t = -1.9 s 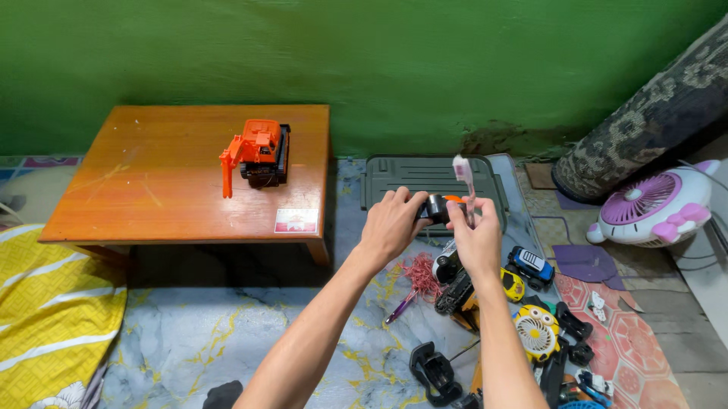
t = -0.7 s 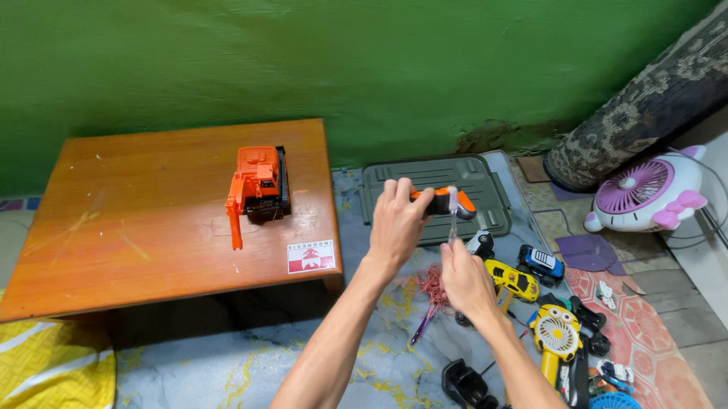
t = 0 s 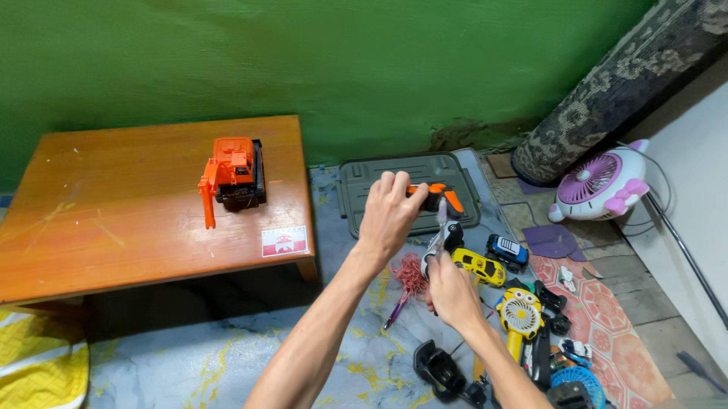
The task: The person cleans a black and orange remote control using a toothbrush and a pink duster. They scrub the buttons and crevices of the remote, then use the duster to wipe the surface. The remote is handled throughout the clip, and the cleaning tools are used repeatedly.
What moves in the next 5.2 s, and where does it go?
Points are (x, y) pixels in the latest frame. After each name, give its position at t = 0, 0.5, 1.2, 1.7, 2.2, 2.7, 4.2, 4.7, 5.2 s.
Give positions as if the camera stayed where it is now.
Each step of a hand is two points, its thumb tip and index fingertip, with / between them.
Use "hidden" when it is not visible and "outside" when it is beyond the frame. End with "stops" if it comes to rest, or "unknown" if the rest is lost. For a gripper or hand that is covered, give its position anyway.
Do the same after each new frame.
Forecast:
black and orange remote control: (425, 197) (451, 203) (479, 221) (468, 213) (450, 207) (443, 205) (457, 215) (457, 220) (446, 215)
clear pink toothbrush: (440, 241) (465, 245) (493, 240) (482, 250) (473, 249) (484, 251) (464, 246) (455, 242) (443, 246)
left hand: (418, 208)/(422, 187) (443, 215)/(445, 194) (470, 230)/(474, 210) (462, 229)/(465, 202) (443, 218)/(445, 198) (423, 215)/(435, 192) (440, 230)/(452, 192) (444, 233)/(448, 183) (430, 230)/(436, 179)
right hand: (433, 256)/(432, 270) (461, 260)/(465, 267) (481, 256)/(481, 270) (475, 266)/(478, 277) (473, 270)/(482, 277) (475, 264)/(476, 281) (459, 262)/(467, 271) (445, 259)/(444, 275) (437, 265)/(440, 282)

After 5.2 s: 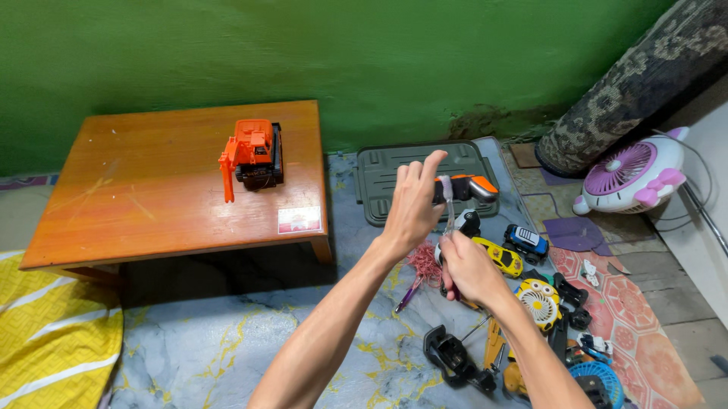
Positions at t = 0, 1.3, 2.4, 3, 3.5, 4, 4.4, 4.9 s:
black and orange remote control: (453, 189) (440, 181) (430, 174) (436, 177) (427, 191) (433, 187) (442, 197) (429, 192)
left hand: (437, 205)/(442, 152) (420, 197)/(434, 151) (404, 179)/(421, 138) (411, 192)/(426, 147) (406, 204)/(419, 155) (411, 206)/(418, 155) (417, 213)/(433, 165) (408, 207)/(420, 157)
right hand: (443, 239)/(446, 256) (450, 229)/(466, 233) (436, 232)/(446, 238) (451, 227)/(461, 234) (448, 239)/(457, 243) (432, 243)/(438, 264) (437, 236)/(438, 257) (451, 242)/(463, 245)

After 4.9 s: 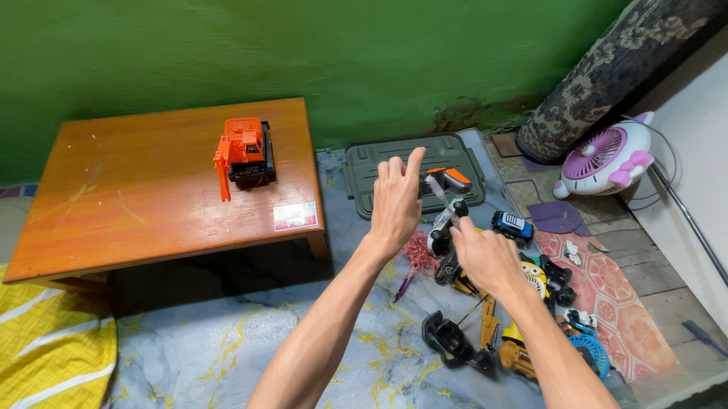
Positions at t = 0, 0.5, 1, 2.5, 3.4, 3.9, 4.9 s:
black and orange remote control: (429, 183) (432, 183) (463, 208) (394, 162) (401, 162) (437, 169) (448, 165)
clear pink toothbrush: (453, 212) (472, 203) (499, 188) (429, 204) (418, 208) (486, 169) (496, 172)
left hand: (409, 199)/(419, 149) (409, 190)/(424, 154) (432, 206)/(456, 188) (389, 166)/(397, 162) (383, 158)/(405, 174) (417, 166)/(439, 178) (447, 187)/(438, 169)
right hand: (452, 230)/(463, 234) (472, 221)/(484, 226) (494, 188)/(471, 196) (430, 222)/(424, 233) (419, 227)/(418, 238) (462, 193)/(463, 189) (458, 192)/(465, 188)

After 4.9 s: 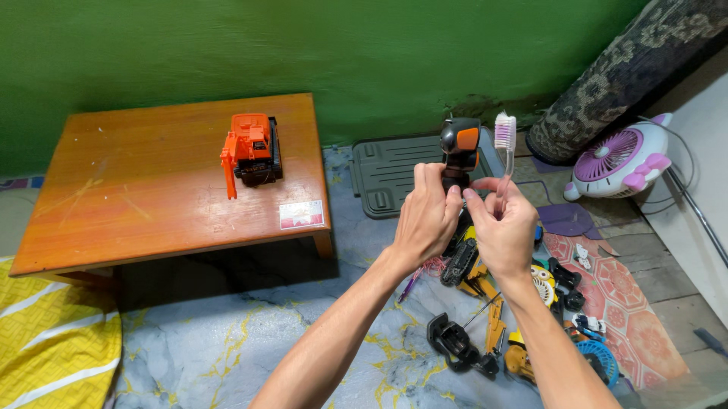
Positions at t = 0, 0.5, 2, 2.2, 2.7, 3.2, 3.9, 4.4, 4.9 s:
black and orange remote control: (457, 165) (460, 168) (438, 152) (442, 149) (439, 153) (417, 152) (438, 160) (457, 165) (472, 190)
clear pink toothbrush: (507, 173) (498, 171) (461, 197) (464, 194) (462, 198) (454, 208) (465, 189) (479, 191) (503, 178)
left hand: (456, 187)/(446, 169) (456, 192)/(447, 173) (434, 161)/(437, 168) (437, 158)/(438, 163) (432, 158)/(438, 166) (407, 157)/(422, 166) (435, 165)/(436, 174) (456, 179)/(450, 181) (465, 202)/(462, 201)
right hand: (467, 193)/(474, 189) (468, 195)/(471, 195) (460, 218)/(468, 221) (461, 216)/(466, 220) (459, 218)/(463, 223) (451, 228)/(457, 235) (457, 208)/(462, 217) (474, 211)/(480, 218) (498, 201)/(503, 204)

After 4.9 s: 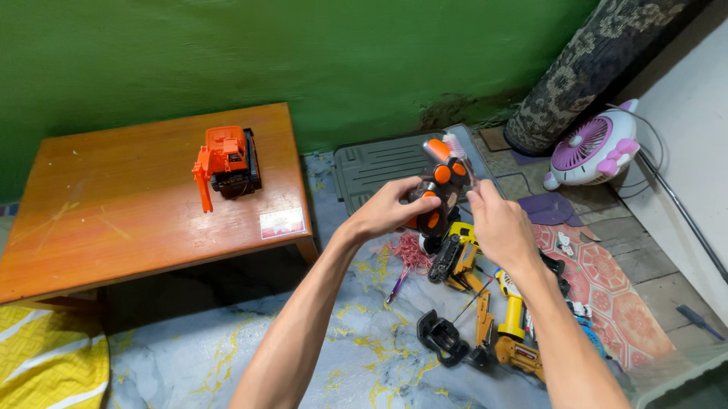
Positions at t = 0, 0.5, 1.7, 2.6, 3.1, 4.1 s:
black and orange remote control: (442, 189) (437, 187) (407, 161) (403, 169) (398, 164) (428, 184)
clear pink toothbrush: (471, 175) (469, 185) (435, 201) (438, 190) (439, 185) (470, 209)
left hand: (436, 201)/(435, 200) (432, 198)/(420, 200) (406, 169)/(399, 155) (417, 181)/(403, 168) (414, 178)/(403, 167) (441, 186)/(439, 186)
right hand: (468, 198)/(473, 201) (463, 205)/(468, 211) (439, 220)/(443, 220) (432, 208)/(438, 211) (430, 202)/(436, 211) (463, 224)/(471, 230)

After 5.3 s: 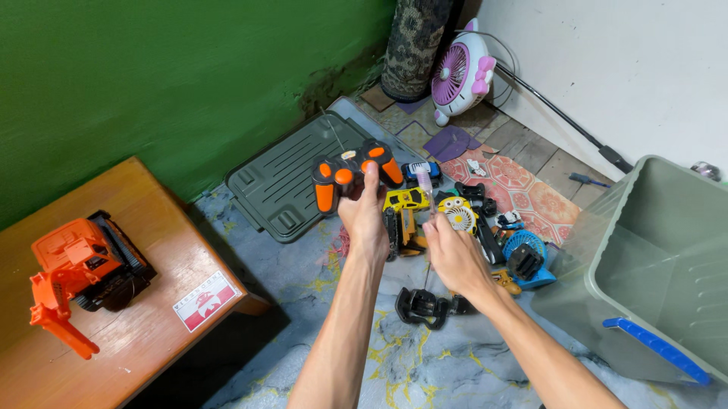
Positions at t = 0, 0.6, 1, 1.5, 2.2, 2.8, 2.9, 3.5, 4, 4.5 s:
black and orange remote control: (355, 170) (368, 170) (366, 169) (379, 173) (376, 183) (386, 169) (384, 162) (414, 183) (409, 177) (408, 179)
clear pink toothbrush: (432, 208) (426, 202) (432, 209) (433, 188) (420, 203) (449, 185) (457, 189) (450, 185) (443, 191) (479, 180)
left hand: (371, 166)/(367, 165) (381, 174)/(372, 175) (376, 172)/(371, 170) (389, 174)/(385, 171) (362, 178)/(383, 178) (376, 177)/(384, 168) (375, 175)/(374, 156) (408, 195)/(393, 171) (400, 187)/(388, 166) (395, 190)/(403, 169)
right hand: (427, 227)/(432, 228) (427, 217)/(427, 222) (426, 228)/(425, 235) (430, 210)/(433, 214) (423, 224)/(432, 226) (446, 204)/(455, 213) (454, 213)/(461, 223) (455, 204)/(465, 207) (452, 213)/(463, 217) (469, 202)/(465, 211)

